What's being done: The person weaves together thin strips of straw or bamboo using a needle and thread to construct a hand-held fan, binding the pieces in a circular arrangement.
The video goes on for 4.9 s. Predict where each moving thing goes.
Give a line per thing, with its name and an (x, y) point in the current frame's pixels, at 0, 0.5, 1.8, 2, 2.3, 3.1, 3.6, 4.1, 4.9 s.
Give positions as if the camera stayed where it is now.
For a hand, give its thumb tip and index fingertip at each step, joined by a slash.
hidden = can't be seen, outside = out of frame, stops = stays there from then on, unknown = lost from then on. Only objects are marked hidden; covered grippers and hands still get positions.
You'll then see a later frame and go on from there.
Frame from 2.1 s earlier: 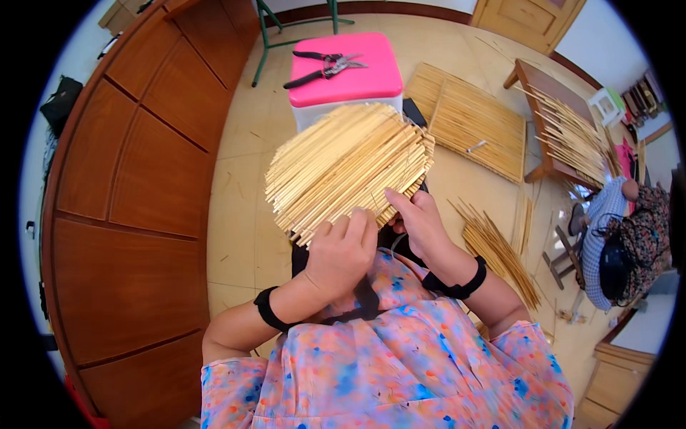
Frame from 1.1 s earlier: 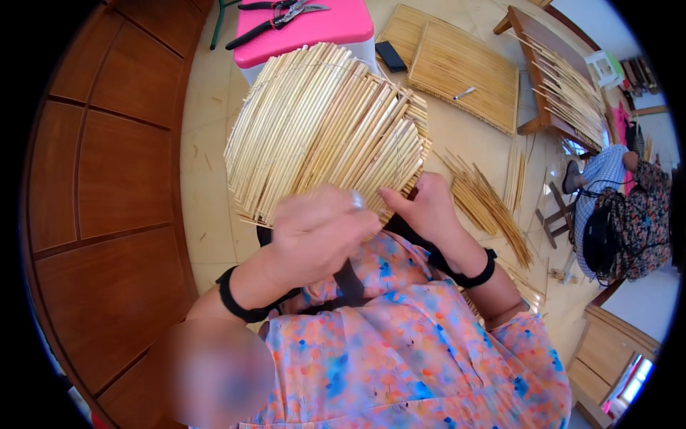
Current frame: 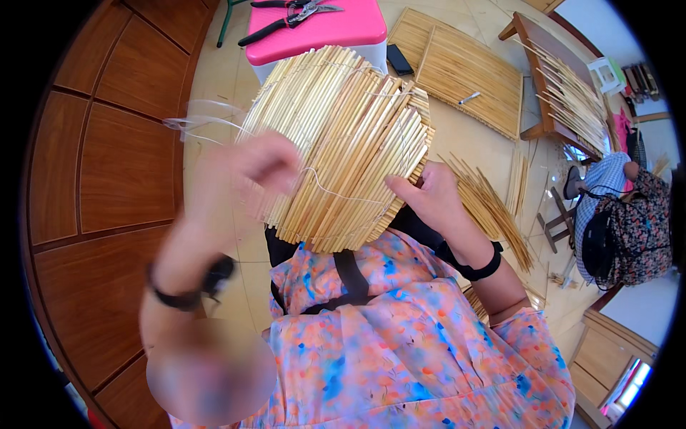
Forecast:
needle with white thread: (309, 169) (302, 173) (258, 178) (309, 138) (316, 174) stops
left hand: (287, 177)/(293, 169) (367, 217)/(364, 213) (368, 176)/(370, 181) (239, 119)/(250, 108) (359, 233)/(357, 232) (353, 233)/(363, 222) (353, 235)/(364, 222) (356, 238)/(367, 226) (351, 236)/(364, 223)
right hand: (389, 178)/(387, 171) (387, 186)/(384, 177) (377, 192)/(376, 183) (389, 180)/(383, 173) (390, 190)/(384, 183) stops

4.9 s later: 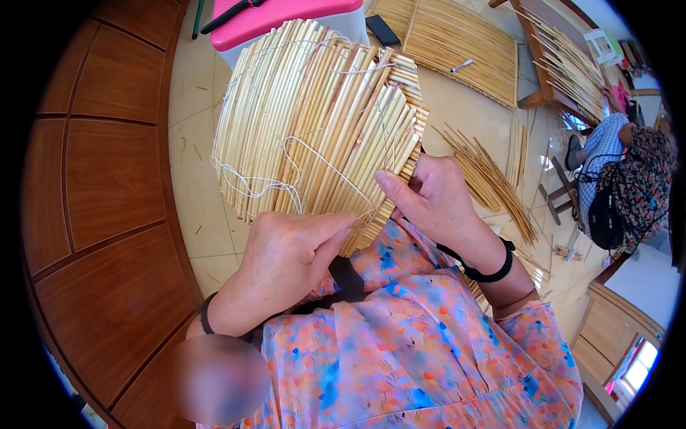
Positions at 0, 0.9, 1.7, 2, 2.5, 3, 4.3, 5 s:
round straw fan: (318, 133) (369, 104) (261, 127) (257, 139) (254, 136) (252, 135) (257, 135) (252, 144)
needle with white thread: (294, 169) (324, 119) (270, 68) (292, 82) (294, 84) stops
left hand: (339, 233)/(352, 217) (361, 222)/(377, 217) (232, 211)/(240, 197) (220, 225)/(222, 215) (217, 237)/(220, 228) (209, 231)/(220, 216) (219, 248)/(228, 232) (226, 236)/(226, 228)
right hand: (377, 173)/(375, 170) (431, 151)/(444, 167) (268, 165)/(281, 161) (267, 196)/(255, 168) (264, 202)/(254, 173) (263, 203)/(255, 176) (266, 201)/(258, 173) (262, 206)/(254, 179)

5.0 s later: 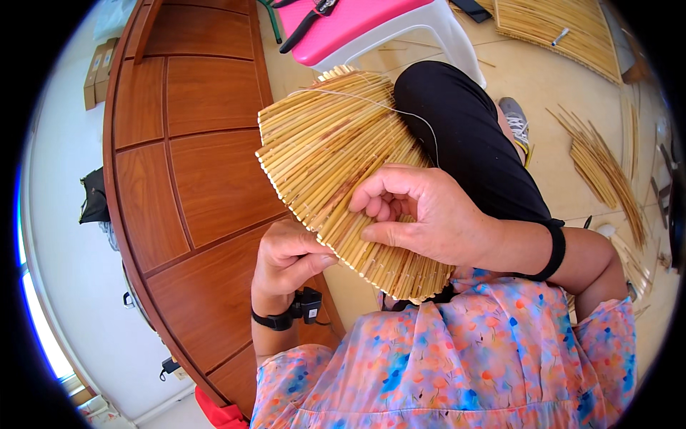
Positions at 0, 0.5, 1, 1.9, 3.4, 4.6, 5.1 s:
round straw fan: (352, 175) (353, 174) (353, 175) (353, 149) (392, 121) (454, 127) (448, 128)
needle with white thread: (386, 106) (382, 104) (381, 106) (401, 186) (440, 236) (331, 148) (330, 206)
left hand: (335, 257)/(336, 251) (335, 255)/(330, 252) (336, 250)/(332, 251) (378, 249)/(361, 241) (416, 243)/(401, 269) (168, 220)/(167, 210) (479, 180)/(482, 183)
right hand: (366, 237)/(356, 214) (368, 236)/(356, 213) (366, 241)/(356, 209) (388, 175)/(395, 64) (473, 79)/(499, 88) (512, 78)/(535, 91) (544, 129)/(554, 144)

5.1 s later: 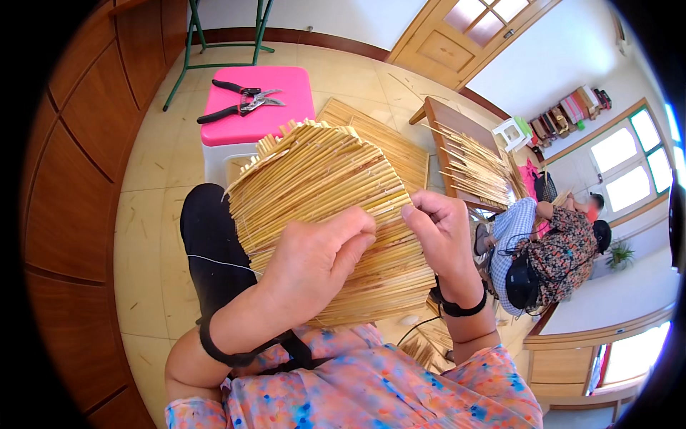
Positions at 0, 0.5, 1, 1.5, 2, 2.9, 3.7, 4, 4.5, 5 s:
round straw fan: (330, 214) (327, 224) (329, 241) (327, 253) (326, 258) (325, 253) (262, 269) (249, 277) (237, 285) (233, 290)
needle with white thread: (220, 263) (223, 274) (228, 295) (229, 308) (230, 313) (227, 309) (241, 300) hidden hidden hidden
left hand: (364, 236)/(365, 239) (347, 258)/(363, 240) (351, 282)/(360, 266) (347, 292)/(358, 276) (344, 296)/(357, 283) (339, 295)/(354, 278) (233, 312)/(243, 299) (214, 321)/(216, 308) (201, 323)/(199, 314) (198, 338)/(197, 319)
right hand: (400, 207)/(403, 220) (399, 219)/(399, 225) (396, 237)/(397, 240) (395, 249)/(396, 254) (392, 255)/(393, 259) (389, 251)/(394, 255) (288, 316)/(286, 295) (265, 323)/(253, 295) (260, 348)/(238, 306) (255, 352)/(229, 315)

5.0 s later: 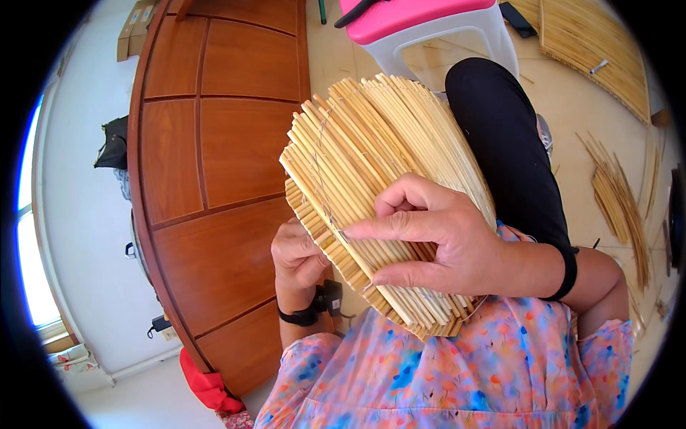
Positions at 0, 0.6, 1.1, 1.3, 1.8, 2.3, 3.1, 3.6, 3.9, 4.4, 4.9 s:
left hand: (341, 246)/(341, 226) (344, 248)/(346, 235) (355, 246)/(358, 230) (349, 247)/(355, 233) (355, 245)/(356, 230) (353, 246)/(359, 224) (347, 250)/(359, 229) (349, 252)/(357, 231) (346, 261)/(356, 238) (342, 266)/(350, 248) (334, 267)/(345, 249)
right hand: (379, 282)/(352, 235) (383, 283)/(359, 233) (387, 282)/(364, 231) (386, 279)/(361, 230) (385, 288)/(362, 235) (384, 286)/(362, 234) (386, 284)/(366, 229) (386, 284)/(362, 232) (384, 284)/(361, 236) (383, 287)/(359, 239) (380, 288)/(357, 240)

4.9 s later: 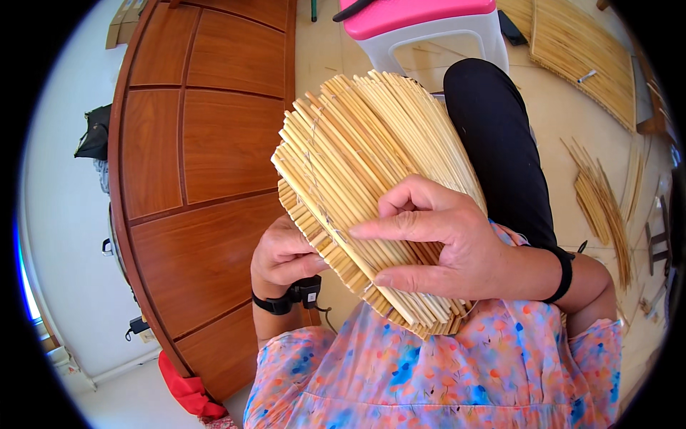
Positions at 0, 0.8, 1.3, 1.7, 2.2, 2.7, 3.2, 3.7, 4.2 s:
round straw fan: (377, 193) (375, 184) (378, 189) (377, 189) (378, 189) (379, 190) (377, 191) (373, 197) (334, 77)
left hand: (328, 263)/(339, 244) (343, 255)/(350, 242) (331, 263)/(345, 248) (332, 267)/(344, 250) (336, 259)/(348, 245) (336, 242)/(345, 231) (355, 251)/(359, 224) (301, 181)/(333, 187) (315, 162)/(336, 149)
right hand: (381, 283)/(359, 234) (393, 274)/(364, 213) (385, 287)/(362, 230) (383, 291)/(360, 227) (387, 287)/(362, 231) (390, 293)/(362, 236) (386, 286)/(362, 228) (387, 270)/(360, 230) (452, 220)/(444, 201)

